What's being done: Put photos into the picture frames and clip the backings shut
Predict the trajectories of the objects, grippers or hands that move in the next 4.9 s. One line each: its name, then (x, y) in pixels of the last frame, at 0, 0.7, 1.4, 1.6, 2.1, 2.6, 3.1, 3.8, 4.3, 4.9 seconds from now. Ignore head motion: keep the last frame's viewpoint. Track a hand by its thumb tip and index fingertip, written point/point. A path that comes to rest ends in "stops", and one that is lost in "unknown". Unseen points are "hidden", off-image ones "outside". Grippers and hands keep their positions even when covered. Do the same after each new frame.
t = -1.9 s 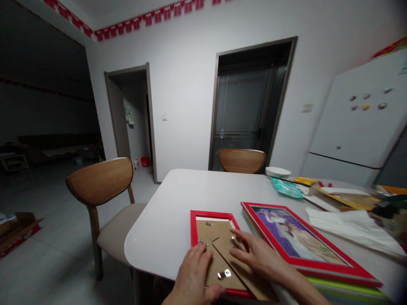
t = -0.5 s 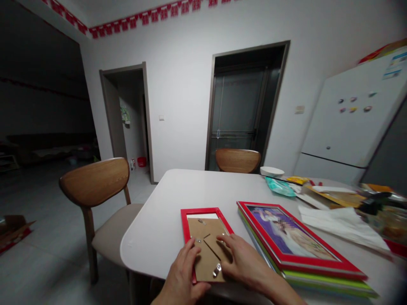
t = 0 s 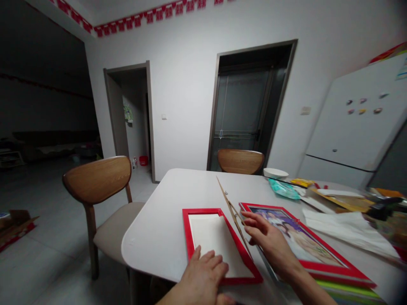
red picture frame for the red-dress couple photo: (215, 243) (215, 243) (210, 243) (207, 239) (206, 240) (207, 239) (207, 239) (210, 242) (212, 246) (212, 248)
brown backing board with metal clips: (235, 219) (234, 226) (209, 242) (207, 238) (206, 240) (207, 238) (206, 238) (210, 242) (212, 245) (212, 247)
left hand: (234, 302)/(230, 261) (218, 254)/(215, 242) (193, 285)/(196, 274) (189, 281)/(195, 266) (196, 284)/(201, 269) (198, 281)/(199, 264) (199, 280)/(199, 264) (199, 286)/(199, 256) (200, 289)/(199, 254) (204, 292)/(203, 261)
right hand: (246, 224)/(241, 213) (246, 228)/(238, 220) (221, 251)/(214, 241) (218, 250)/(212, 241) (210, 262)/(203, 261) (209, 266)/(205, 270) (203, 268)/(203, 277) (221, 236)/(221, 243) (225, 242)/(223, 245) (216, 234)/(212, 234)

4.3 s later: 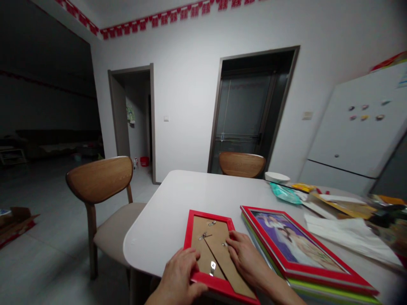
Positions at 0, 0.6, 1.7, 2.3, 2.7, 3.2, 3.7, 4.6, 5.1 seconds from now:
red picture frame for the red-dress couple photo: (214, 249) (213, 251) (216, 255) (217, 254) (218, 255) (218, 255) (216, 253) (207, 230) (206, 235)
brown backing board with metal clips: (214, 248) (213, 250) (216, 254) (216, 254) (217, 255) (217, 256) (216, 253) hidden hidden
left hand: (201, 292)/(200, 256) (205, 296)/(204, 264) outside/(207, 277) outside/(208, 276) outside/(207, 273) (213, 303)/(209, 272) (211, 298)/(211, 281) (207, 255)/(199, 237) (186, 266)/(183, 245)
right hand: (227, 245)/(224, 248) (218, 237)/(213, 237) (206, 235)/(206, 240) (207, 237)/(203, 239) (215, 227)/(214, 233) (214, 222)/(212, 224) (221, 220)/(216, 222) (211, 258)/(209, 237) (221, 276)/(213, 253)

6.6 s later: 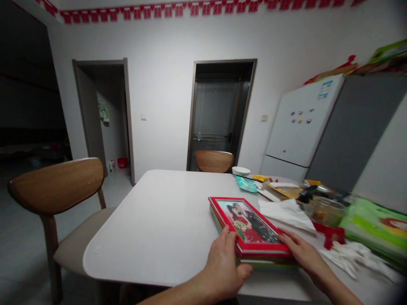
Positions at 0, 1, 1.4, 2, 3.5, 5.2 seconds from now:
red picture frame for the red-dress couple photo: (246, 223) (176, 199) (172, 197) (172, 197) (177, 201) (192, 233)
photo of a couple in red dress and dark suit: (246, 222) (176, 198) (173, 196) (173, 196) (177, 200) (191, 231)
red picture frame with purple photo: (248, 252) (173, 217) (158, 188) stops
lime green picture frame: (251, 260) (178, 223) (173, 205) stops
left hand: (250, 273)/(237, 234) (164, 220)/(160, 200) (159, 203)/(153, 190) (180, 200)/(171, 181) (169, 211)/(167, 204) (175, 240)/(172, 222)
right hand: (282, 233)/(275, 227) (193, 204)/(190, 203) (194, 195)/(198, 185) (183, 194)/(181, 185) (195, 205)/(196, 200) (217, 241)/(222, 222)

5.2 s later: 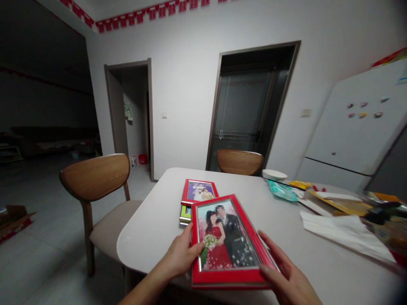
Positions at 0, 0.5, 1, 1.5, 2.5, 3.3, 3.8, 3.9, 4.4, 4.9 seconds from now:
red picture frame for the red-dress couple photo: (226, 241) (249, 268) (227, 264) (213, 258) stops
brown backing board with metal clips: hidden hidden (225, 262) (212, 256) stops
left hand: (206, 245)/(200, 224) (213, 256)/(213, 238) (199, 247)/(197, 228) (189, 258)/(186, 230) (187, 255)/(186, 231) (187, 255)/(187, 231) (187, 252)/(188, 232) (187, 254)/(188, 232) stops

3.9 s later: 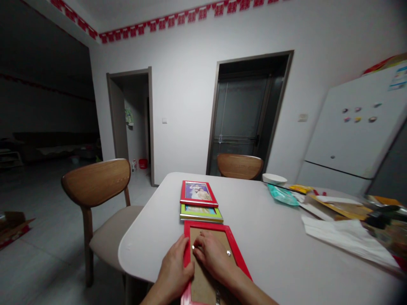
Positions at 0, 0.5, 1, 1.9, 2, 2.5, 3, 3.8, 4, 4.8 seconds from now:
left hand: (189, 261)/(190, 237) (190, 261)/(190, 238) (189, 261)/(190, 239) (191, 259)/(194, 240) (191, 259)/(193, 240) (192, 260)/(197, 243) (190, 260)/(194, 244) (190, 261)/(195, 245) (191, 261)/(197, 250) (190, 263)/(196, 253)
right hand: (196, 248)/(195, 250) (223, 293)/(210, 293) (231, 292)/(214, 283) (227, 285)/(214, 278) (226, 283)/(214, 277) (224, 280)/(213, 268) (216, 268)/(212, 264) (221, 243)/(220, 242) (219, 246)/(217, 245) (218, 300)/(211, 304)

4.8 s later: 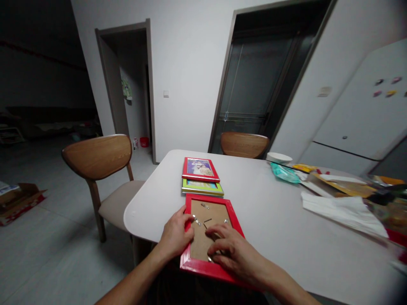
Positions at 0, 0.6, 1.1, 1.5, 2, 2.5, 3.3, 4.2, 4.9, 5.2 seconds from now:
red picture frame for the red-dress couple photo: (213, 232) (214, 231) (221, 235) (217, 233) (219, 234) (219, 234) (218, 231) (229, 229) (224, 232) (225, 232)
brown backing board with metal clips: (212, 230) (214, 231) (184, 211) (169, 218) (194, 218) (160, 216) stops
photo of a couple in red dress and dark suit: hidden hidden (220, 237) (220, 237) hidden hidden hidden (192, 213) (194, 225) (195, 225)
white paper sheet: hidden hidden (199, 216) (167, 252) (227, 231) (225, 229) (220, 231) (183, 210) (171, 219) (174, 210)
left hand: (190, 227)/(196, 220) (192, 225)/(191, 209) (171, 201)/(173, 201) (161, 205)/(163, 205) (178, 205)/(181, 200) (150, 205)/(151, 202) (203, 258)/(209, 234) (186, 220)/(180, 197) (172, 232)/(171, 216) (177, 257)/(182, 223)
right hand: (214, 256)/(208, 259) (222, 235)/(213, 220) (220, 216)/(217, 203) (234, 221)/(232, 209) (216, 209)/(211, 194) (243, 222)/(233, 208) (238, 223)/(236, 214) (247, 213)/(245, 201) (247, 224)/(244, 214) (227, 222)/(222, 211)

